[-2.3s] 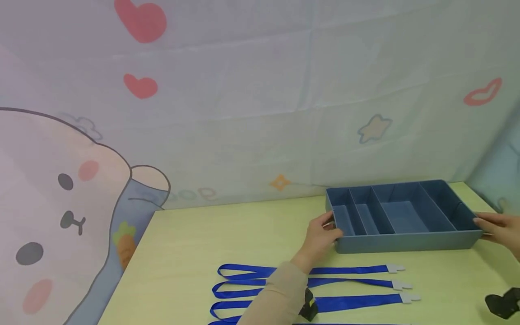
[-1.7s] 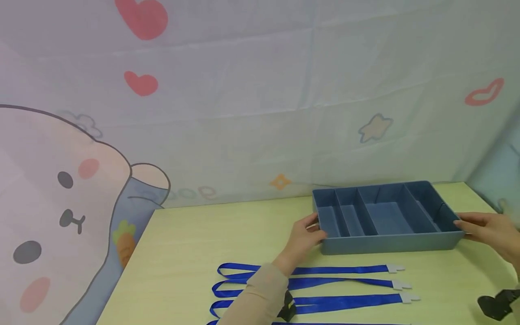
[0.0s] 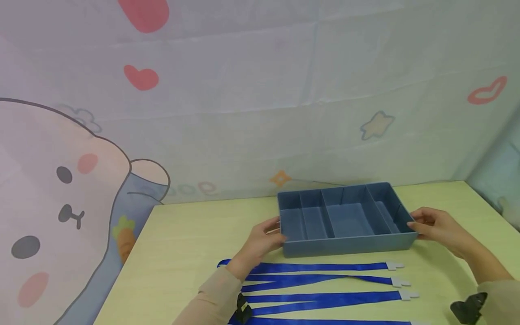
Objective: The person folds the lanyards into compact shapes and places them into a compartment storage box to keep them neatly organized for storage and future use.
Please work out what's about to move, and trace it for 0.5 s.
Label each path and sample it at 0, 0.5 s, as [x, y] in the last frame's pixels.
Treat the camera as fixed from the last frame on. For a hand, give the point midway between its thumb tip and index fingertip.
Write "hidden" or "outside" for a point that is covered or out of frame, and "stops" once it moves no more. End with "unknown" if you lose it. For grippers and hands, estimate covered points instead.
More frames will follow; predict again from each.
blue-gray compartment box: [345, 219] [334, 220]
right hand: [398, 219] [388, 218]

